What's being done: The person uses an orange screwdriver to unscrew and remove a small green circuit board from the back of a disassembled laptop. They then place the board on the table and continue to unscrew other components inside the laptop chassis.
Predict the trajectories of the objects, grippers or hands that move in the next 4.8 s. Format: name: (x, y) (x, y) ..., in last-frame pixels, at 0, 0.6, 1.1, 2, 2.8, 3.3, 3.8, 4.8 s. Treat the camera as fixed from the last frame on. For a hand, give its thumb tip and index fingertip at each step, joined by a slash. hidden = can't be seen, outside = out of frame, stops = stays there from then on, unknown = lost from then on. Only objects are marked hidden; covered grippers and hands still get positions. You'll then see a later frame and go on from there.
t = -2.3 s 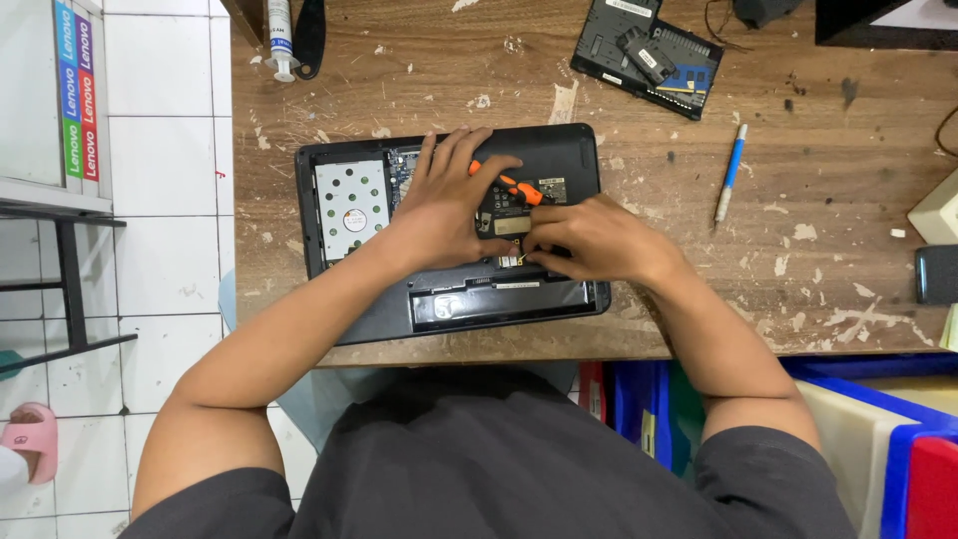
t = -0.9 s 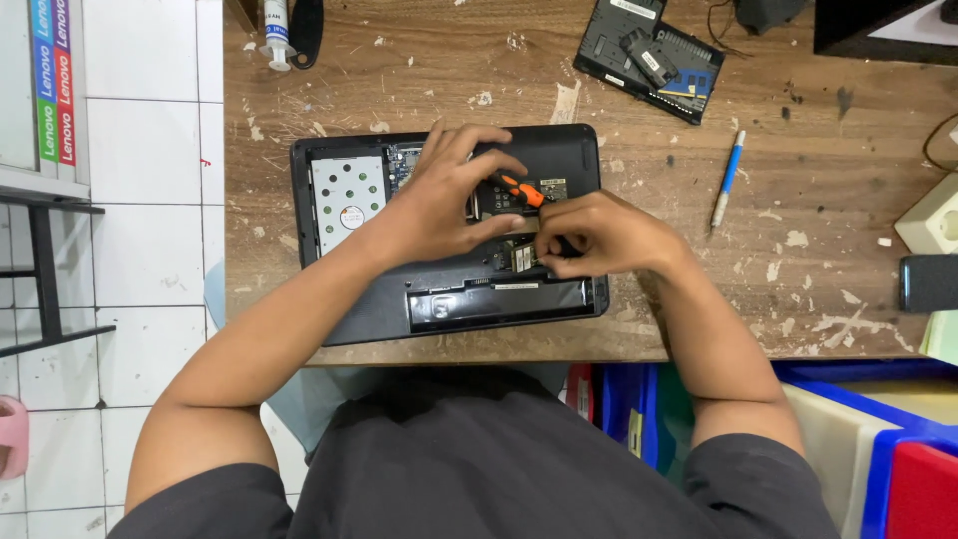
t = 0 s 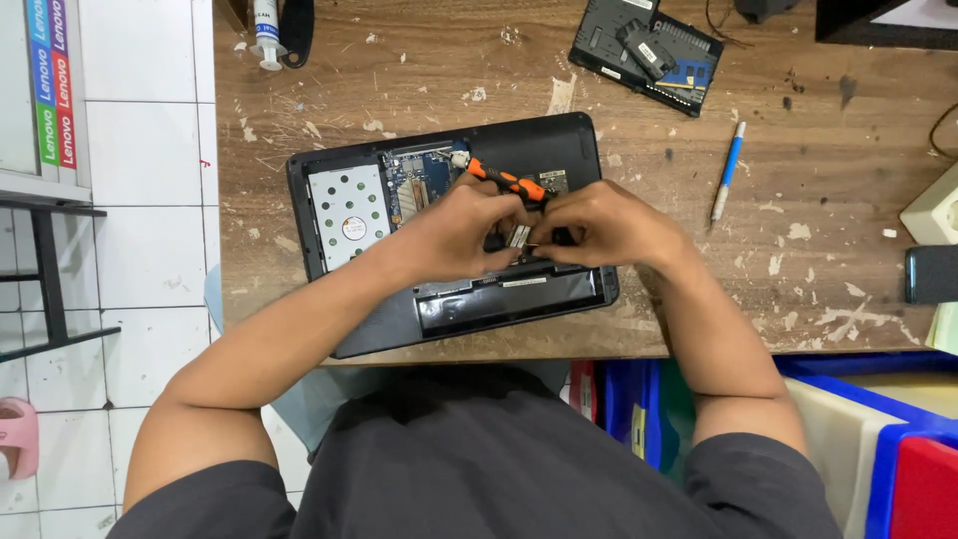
small green circuit board: (519, 237) (524, 238) (528, 192) (572, 135) (845, 148) (677, 218) (630, 150) (652, 219)
left hand: (513, 252)/(524, 230) (507, 245)/(519, 231) (527, 211)/(531, 174) (526, 211)/(532, 153) (565, 208)/(560, 186) (620, 220)/(645, 133) (628, 171)/(594, 116) (625, 272)/(649, 137)
right hand: (537, 251)/(539, 246) (540, 250)/(541, 248) (540, 216)/(538, 206) (584, 141)/(605, 116) (873, 133)/(890, 179) (726, 205)/(721, 215) (641, 198)/(699, 112) (658, 282)/(714, 171)

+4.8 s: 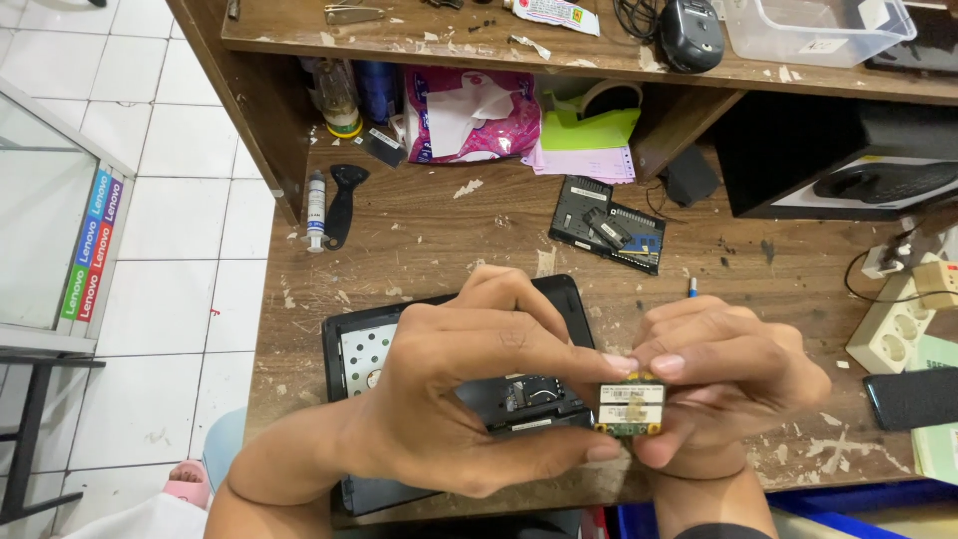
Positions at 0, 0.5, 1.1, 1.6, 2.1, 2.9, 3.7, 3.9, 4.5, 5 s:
small green circuit board: (630, 406) (625, 405) (641, 391) (633, 389) (615, 392) (623, 376) (617, 393) (617, 401) (622, 367) (634, 385)
left hand: (618, 446)/(619, 367) (610, 427)/(613, 376) (600, 390)/(621, 392) (615, 389)/(618, 386) (619, 413)/(612, 370) (633, 419)/(609, 349) (627, 428)/(606, 362) (622, 430)/(603, 371) (616, 393)/(609, 345) (625, 417)/(613, 367)
right hand: (642, 449)/(666, 365) (626, 434)/(673, 371) (631, 390)/(658, 376) (623, 401)/(657, 392) (641, 422)/(648, 405) (634, 386)/(657, 388) (647, 410)/(650, 383) (656, 410)/(638, 379) (639, 378)/(659, 362) (654, 414)/(664, 391)

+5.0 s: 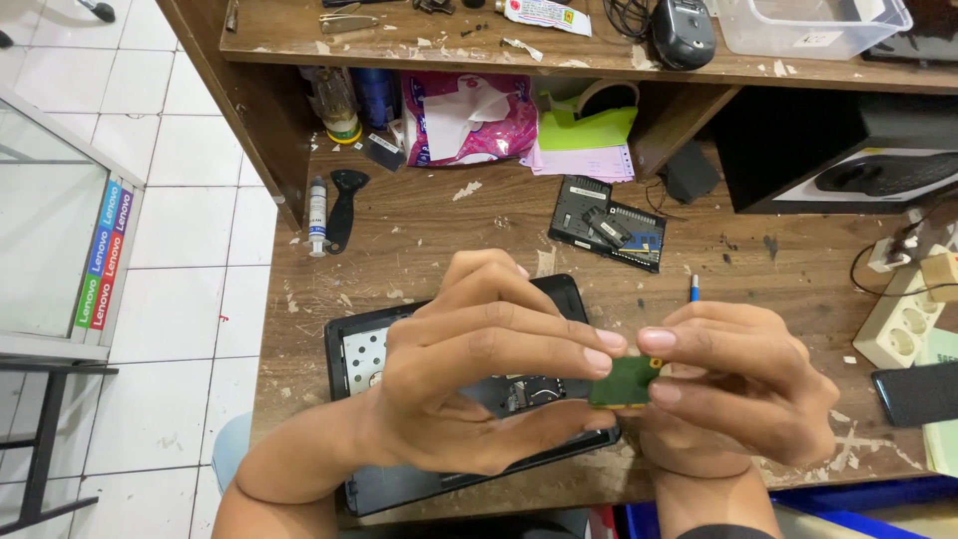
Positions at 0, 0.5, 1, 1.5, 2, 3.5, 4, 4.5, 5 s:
small green circuit board: (624, 382) (630, 387) (630, 384) (631, 383) (623, 368) (617, 360) (615, 259) (615, 222) (614, 230)
left hand: (612, 414)/(598, 364) (609, 411)/(615, 364) (606, 410)/(611, 361) (601, 411)/(609, 360) (604, 387)/(604, 336) (595, 397)/(603, 309) (498, 368)/(467, 300) (483, 385)/(451, 317) (477, 380)/(430, 318)
right hand: (647, 410)/(656, 388) (642, 399)/(651, 403) (651, 411)/(657, 402) (630, 414)/(651, 399) (661, 389)/(673, 364) (623, 380)/(658, 322) (626, 219)/(642, 219) (609, 225)/(634, 227) (612, 221)/(642, 229)

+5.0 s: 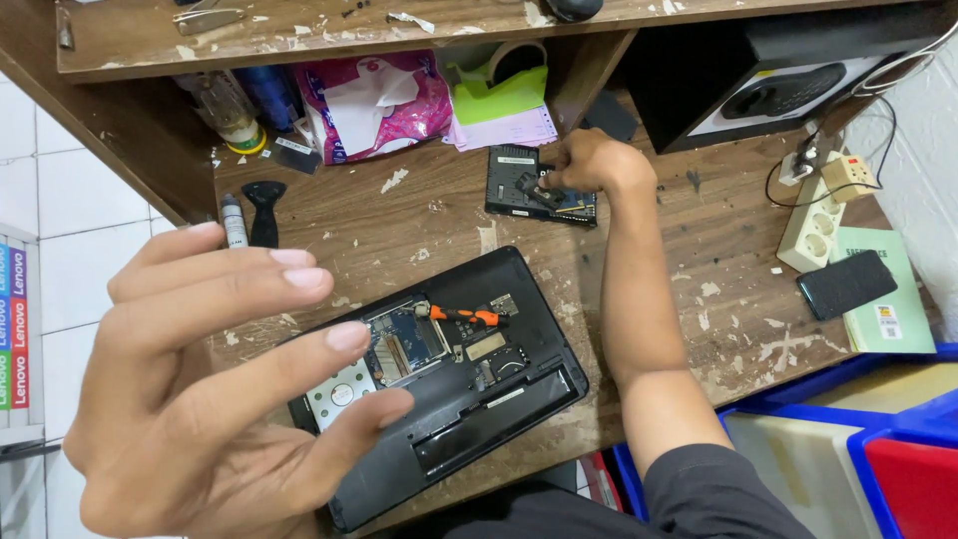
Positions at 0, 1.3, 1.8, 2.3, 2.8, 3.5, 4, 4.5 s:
small green circuit board: (545, 192) (514, 200) stops
orange and black screwdriver: (464, 316) (470, 309) (468, 292) (513, 252) (545, 260) (446, 374) (397, 363) (382, 365)
left hand: (409, 383)/(341, 333) (475, 320)/(459, 273) (489, 323)/(470, 275) (457, 356)/(453, 278) (503, 331)/(510, 326) (449, 332)/(451, 322) (443, 316)/(452, 312) (445, 320)/(449, 302)
right hand: (541, 184)/(571, 186) (452, 323)/(455, 301) (456, 291)/(451, 296) (503, 238)/(511, 239) (531, 221)/(517, 211) (477, 325)/(469, 325) (485, 313)/(474, 317) (480, 310)/(474, 300)

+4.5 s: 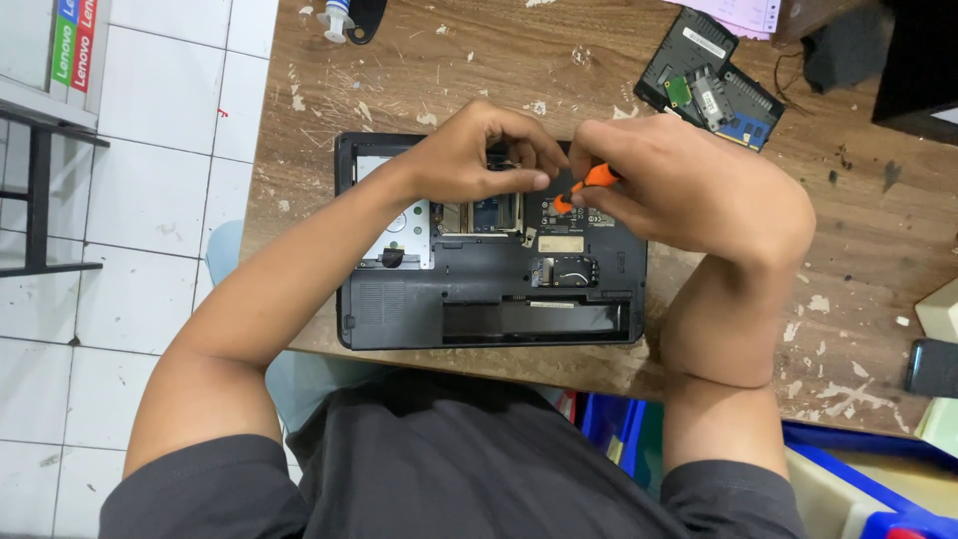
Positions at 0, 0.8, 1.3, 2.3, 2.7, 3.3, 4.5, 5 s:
orange and black screwdriver: (584, 186) (545, 222) (545, 223) (545, 225) (552, 226) (559, 172) (548, 167) (548, 163)
left hand: (550, 188)/(564, 171) (541, 240)/(545, 239) (536, 249)/(555, 246) (540, 250)/(564, 220) (544, 259)/(547, 235) (557, 198)/(557, 177) (553, 181)/(558, 169) (552, 178)/(558, 166)
right hand: (595, 197)/(595, 182) (566, 231)/(566, 209) (548, 241)/(529, 206) (527, 246)/(551, 209) (570, 240)/(553, 207) (672, 180)/(672, 145) (644, 207)/(644, 178) (639, 216)/(647, 179)

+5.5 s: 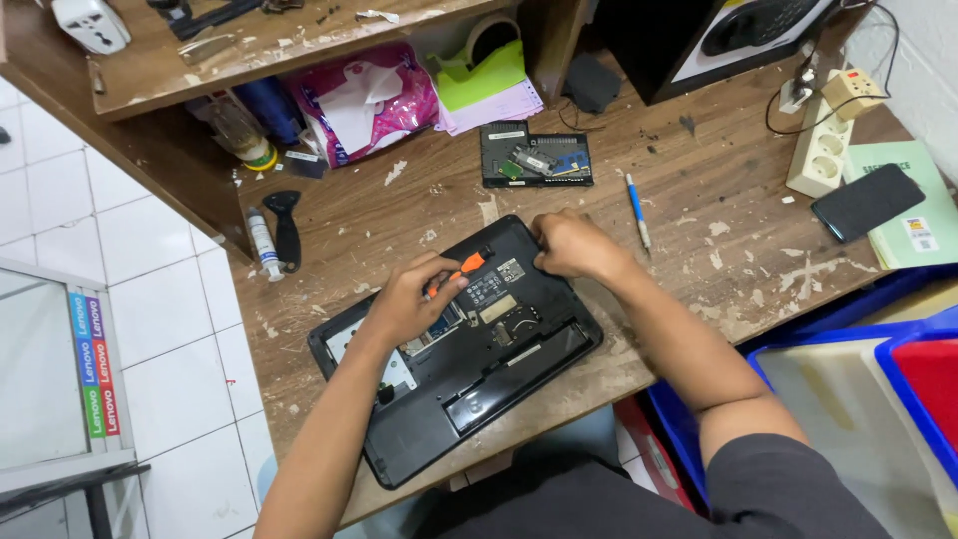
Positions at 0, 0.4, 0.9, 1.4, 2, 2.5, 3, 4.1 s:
silver optical drive: hidden hidden hidden hidden (560, 245) (556, 249) (563, 241) (586, 222)
right hand: (541, 263)/(539, 243) (535, 263)/(544, 246) (539, 259)/(551, 255) (538, 260)/(547, 255) (569, 247)/(580, 240) (549, 228)/(551, 239) (563, 215)/(558, 223) (620, 190)/(608, 200)

